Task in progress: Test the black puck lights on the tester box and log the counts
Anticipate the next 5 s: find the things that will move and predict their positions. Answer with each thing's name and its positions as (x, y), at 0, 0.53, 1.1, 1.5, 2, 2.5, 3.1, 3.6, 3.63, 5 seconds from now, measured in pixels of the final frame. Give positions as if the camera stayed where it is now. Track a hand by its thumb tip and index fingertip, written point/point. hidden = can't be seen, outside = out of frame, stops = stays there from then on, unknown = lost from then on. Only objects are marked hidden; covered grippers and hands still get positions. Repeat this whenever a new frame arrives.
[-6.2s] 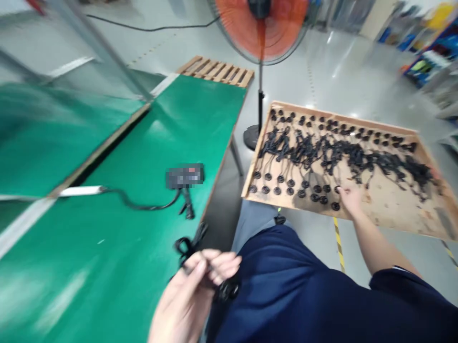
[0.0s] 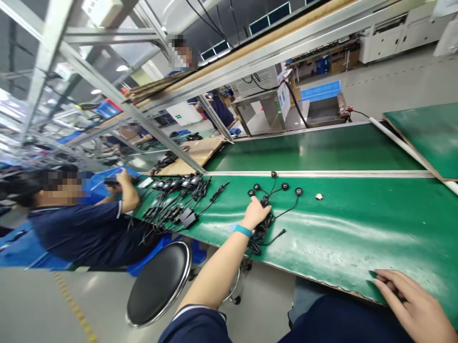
black puck light with cable: (298, 191) (317, 190) (341, 205) (388, 213) stops
black puck light with cable: hidden hidden hidden (341, 263) (341, 263) (341, 263) (346, 286) (329, 210) (332, 204) (319, 201)
black puck light with cable: hidden hidden (312, 233) (310, 231) (309, 228) (308, 226) (308, 226) hidden hidden (294, 232)
black puck light with cable: hidden hidden (320, 245) (323, 246) (323, 246) (322, 242) (377, 261) stops
left hand: (269, 207)/(258, 201) (319, 227)/(309, 225) (378, 274)/(371, 271) (316, 230)/(308, 216) (320, 215)/(316, 207) (316, 241)/(309, 232) (344, 289)/(344, 273) (335, 218)/(332, 207) (335, 212)/(332, 202) (302, 234)/(296, 227)
right hand: (378, 286)/(377, 276) (315, 264)/(322, 229) (416, 246)/(391, 232) (399, 253)/(388, 240) (375, 245)/(368, 233) (372, 256)/(363, 228) (389, 239)/(382, 231) (405, 219)/(397, 211) (402, 215)/(395, 207) (382, 240)/(375, 234)

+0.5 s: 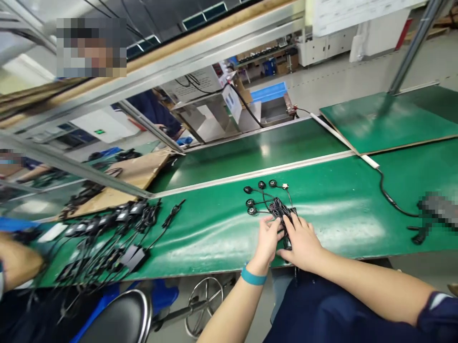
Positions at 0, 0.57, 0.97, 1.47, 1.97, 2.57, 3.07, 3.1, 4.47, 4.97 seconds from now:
black puck light with cable: (273, 184) (287, 192) (306, 189) stops
black puck light with cable: hidden hidden (298, 241) (298, 241) (298, 241) (305, 258) (285, 199) (287, 193) (280, 193) (280, 193)
black puck light with cable: hidden (268, 225) (267, 223) (267, 221) (266, 219) (266, 219) hidden hidden (259, 229) (263, 221)
black puck light with cable: hidden (280, 232) (282, 232) (282, 232) (280, 229) (307, 229) stops
left hand: (279, 217)/(272, 218) (324, 239)/(322, 238) (277, 220)/(269, 210) (280, 205)/(277, 199) (281, 230)/(274, 224) (307, 262)/(304, 248) (291, 205)/(287, 196) (291, 200)/(288, 191) (267, 228)/(261, 223) (284, 209)/(280, 206)
right hand: (282, 250)/(284, 217) (348, 208)/(333, 203) (339, 217)/(331, 210) (324, 217)/(319, 209) (323, 227)/(315, 206) (330, 209)/(326, 204) (337, 190)/(332, 185) (336, 187)/(332, 182) (325, 211)/(321, 208) (342, 198)/(339, 195)

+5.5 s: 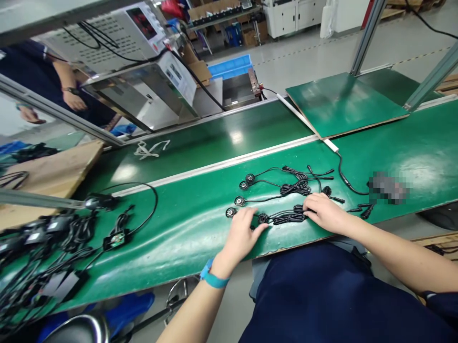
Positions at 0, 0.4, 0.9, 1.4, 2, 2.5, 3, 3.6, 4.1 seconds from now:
black puck light with cable: (250, 178) (250, 178) (250, 178) (250, 178) (247, 177) (226, 174) (232, 176) (238, 176) (238, 176)
black puck light with cable: (263, 218) (251, 222) (240, 210) stops
black puck light with cable: (246, 233) (246, 233) (245, 244) (219, 230) (230, 228) (230, 228) (230, 228) (230, 228) (241, 230)
left hand: (264, 224)/(259, 212) (254, 227)/(253, 218) (247, 242)/(248, 247) (223, 224)/(224, 229) (254, 178)/(247, 172) (231, 174)/(229, 175) (235, 174)/(233, 176) (316, 239)/(320, 223) (336, 215)/(333, 212)
right hand: (305, 214)/(306, 214) (306, 207)/(302, 209) (293, 225)/(293, 230) (289, 225)/(280, 215) (297, 182)/(296, 182) (303, 188)/(301, 184) (295, 172)/(295, 173) (325, 189)/(325, 190) (369, 207)/(365, 205)

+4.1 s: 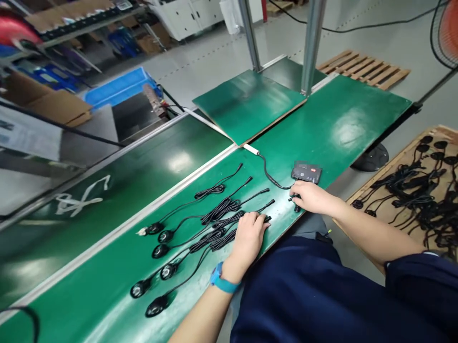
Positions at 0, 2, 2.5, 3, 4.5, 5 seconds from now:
black puck light with cable: (157, 306) (168, 296) (168, 296) (168, 296) (166, 293) (172, 304)
small white piece: (142, 232) (142, 232) (141, 225) (143, 284) hidden (174, 300)
left hand: (266, 222)/(265, 219) (247, 206)/(245, 199) (136, 232)/(139, 231) (126, 294)/(135, 289) (166, 293)/(170, 291) (186, 294)/(166, 290)

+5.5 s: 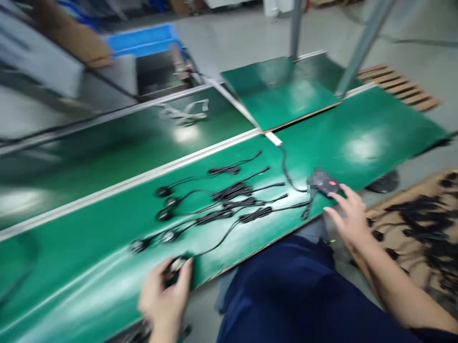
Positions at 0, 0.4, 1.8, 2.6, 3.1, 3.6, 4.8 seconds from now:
left hand: (188, 263)/(172, 259) (183, 264)/(159, 261) (200, 258)/(174, 246) (290, 162)/(293, 171) (291, 165)/(294, 171) (295, 164)/(294, 171) (297, 205)/(297, 209)
right hand: (328, 208)/(330, 196) (324, 207)/(325, 190) (320, 200)/(318, 190) (297, 186)/(299, 189) (296, 184)/(295, 184) (299, 182)/(296, 182) (303, 203)/(300, 205)

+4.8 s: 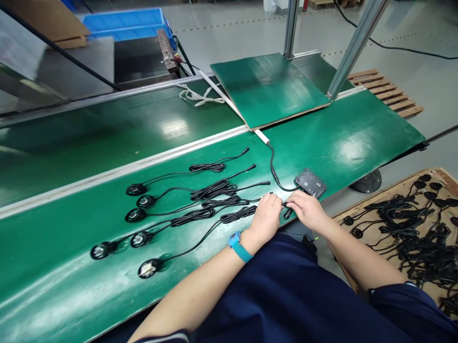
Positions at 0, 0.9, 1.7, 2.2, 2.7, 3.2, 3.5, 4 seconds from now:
black puck light with cable: (149, 269) (143, 282) (137, 269) (134, 270) (131, 277) (117, 299) stops
small white piece: (147, 270) hidden (143, 265) (142, 265) (144, 268) (132, 278) (119, 255) (132, 250)
left hand: (282, 205)/(282, 209) (168, 266)/(137, 269) (162, 257)/(130, 260) (161, 258)/(128, 262) (152, 267)/(144, 264) (131, 284)/(136, 281) (116, 260)/(120, 259) (131, 253)/(133, 253)
right hand: (289, 203)/(285, 205) (314, 210)/(312, 202) (311, 213)/(313, 191) unknown

